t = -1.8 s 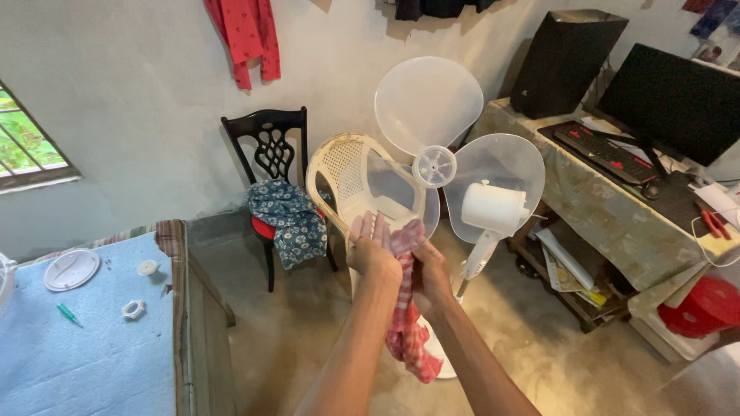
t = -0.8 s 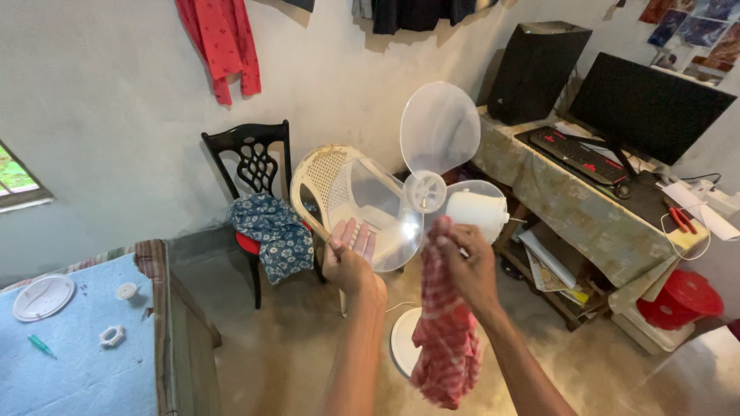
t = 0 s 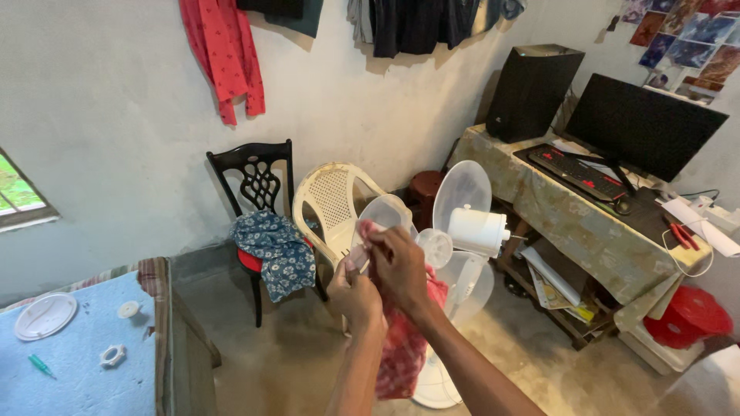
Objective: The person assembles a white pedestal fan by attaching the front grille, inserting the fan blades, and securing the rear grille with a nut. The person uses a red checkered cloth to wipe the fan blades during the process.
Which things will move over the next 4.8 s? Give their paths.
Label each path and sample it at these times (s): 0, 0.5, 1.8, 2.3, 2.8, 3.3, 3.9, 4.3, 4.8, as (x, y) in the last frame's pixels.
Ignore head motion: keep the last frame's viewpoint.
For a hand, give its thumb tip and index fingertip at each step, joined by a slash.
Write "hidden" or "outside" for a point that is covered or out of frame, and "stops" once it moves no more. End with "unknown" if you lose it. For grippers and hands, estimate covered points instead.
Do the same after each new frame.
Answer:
translucent three-blade fan propeller: (432, 247) (440, 221) (360, 239) (365, 228) (348, 243) (395, 219) (389, 195) (388, 198) (412, 200)
red checkered cloth: (402, 335) (385, 308) (427, 319) (402, 355) (439, 392) (590, 352) (504, 269) (512, 264) (527, 280)
left hand: (350, 263)/(364, 254) (331, 259)/(345, 246) (247, 274)/(261, 258) (280, 294)/(287, 281) (285, 315)/(290, 298) (336, 276)/(337, 268) (348, 252)/(342, 253) (347, 251)/(341, 251) (365, 251)/(362, 247)
right hand: (372, 248)/(372, 239) (399, 213)/(402, 204) (394, 264)/(390, 254) (407, 298)/(401, 284) (507, 336)/(508, 328) (612, 305)/(613, 300) (516, 232)/(515, 230) (531, 242)/(532, 241) (531, 243)/(531, 242)

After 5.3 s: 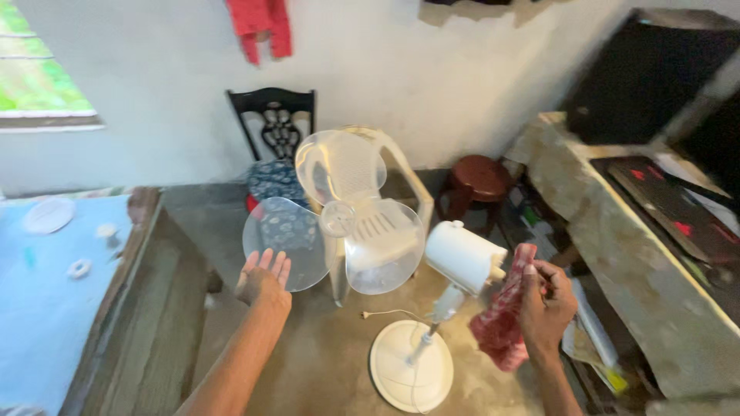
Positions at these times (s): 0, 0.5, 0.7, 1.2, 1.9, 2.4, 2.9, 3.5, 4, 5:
translucent three-blade fan propeller: (338, 217) (49, 296) outside outside outside stops
red checkered cloth: (503, 318) (271, 293) (213, 293) (68, 260) (30, 315) (38, 309) outside (28, 312) stops
white ring-shaped lock nut: (79, 268) (79, 268) (79, 268) (79, 268) (79, 268) (82, 248) (14, 272) (44, 320) (69, 336) (35, 342)
left hand: (254, 263)/(255, 256) outside outside outside outside outside outside (16, 354)/(22, 354) outside outside
right hand: (531, 272)/(534, 268) (270, 212)/(271, 209) (210, 202)/(213, 200) (47, 189)/(51, 190) (70, 278)/(65, 264) (87, 242)/(94, 255) (27, 265)/(27, 264) (67, 310)/(93, 298) (76, 348)/(81, 329) (48, 269)/(49, 257)

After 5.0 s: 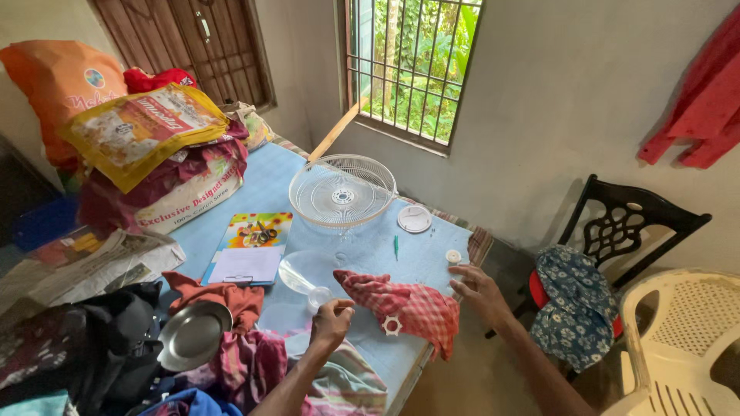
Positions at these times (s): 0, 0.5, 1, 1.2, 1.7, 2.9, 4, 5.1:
white wire rear fan grille: (342, 196) (342, 196) (342, 196) (342, 196) (342, 196) (377, 161) outside hidden
left hand: (349, 309)/(350, 304) (323, 279)/(324, 275) (312, 265)/(315, 261) (315, 253)/(318, 250) (333, 240)/(325, 233) (337, 201)/(329, 184) outside outside
right hand: (455, 288)/(452, 276) (422, 241)/(419, 234) (393, 227)/(393, 225) (393, 217)/(392, 216) (376, 227)/(376, 231) (448, 158)/(460, 149) unknown

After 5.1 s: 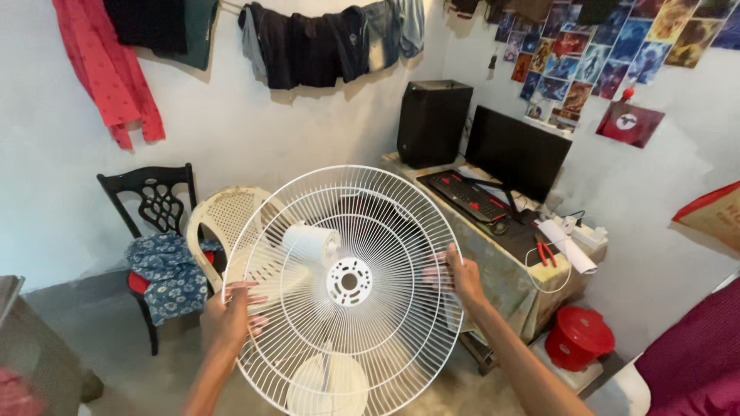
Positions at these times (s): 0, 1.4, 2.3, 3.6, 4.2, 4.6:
white wire rear fan grille: (349, 281) (424, 266) (335, 228) (323, 231) (319, 229) (316, 231)
left hand: (244, 283)/(256, 285) (329, 287)/(328, 280) (276, 260)/(276, 258) (284, 272)/(277, 263) (277, 240)/(270, 228) (278, 251)/(272, 243)
right hand: (453, 245)/(433, 258) (480, 231)/(464, 242) (377, 209)/(372, 214) (352, 214)/(344, 218) (349, 231)/(343, 236) (342, 228)/(339, 232)

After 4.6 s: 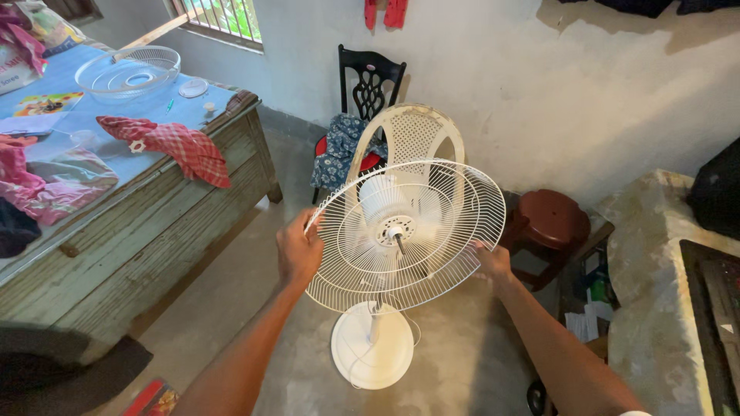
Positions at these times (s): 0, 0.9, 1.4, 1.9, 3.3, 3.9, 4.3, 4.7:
white wire rear fan grille: (397, 231) (398, 230) (397, 231) (398, 233) (395, 235) (408, 240) (407, 240) (405, 246)
left hand: (315, 223)/(318, 210) (317, 223)/(323, 202) (316, 217)/(323, 208) (318, 223)/(324, 209) (325, 224)/(324, 212) (407, 204)/(384, 181) (406, 208)/(394, 196) (405, 208)/(388, 194)
right hand: (475, 244)/(470, 244) (478, 246)/(472, 244) (478, 248)/(472, 245) (479, 246)/(473, 244) (373, 235)/(436, 218) (382, 243)/(432, 236) (377, 247)/(433, 238) (377, 246)/(426, 241)

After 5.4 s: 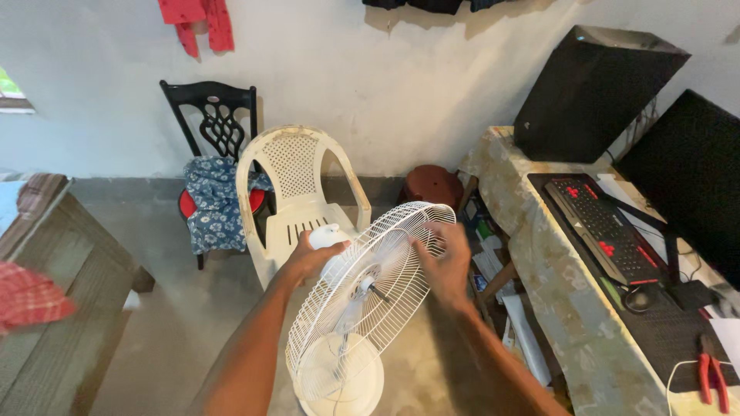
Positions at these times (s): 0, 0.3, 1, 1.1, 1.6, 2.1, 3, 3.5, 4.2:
left hand: (346, 246)/(315, 236) (345, 246)/(317, 234) (342, 245)/(314, 234) (341, 243)/(317, 232) (304, 228)/(301, 230) (316, 281)/(327, 240) (308, 296)/(317, 248) (337, 293)/(325, 257) (339, 243)/(321, 231)
right hand: (412, 241)/(426, 226) (425, 203)/(419, 185) (391, 223)/(379, 207) (382, 226)/(370, 211) (370, 227)/(355, 213) (362, 235)/(348, 215) (425, 210)/(404, 215) (398, 264)/(392, 276) (357, 281)/(354, 290)

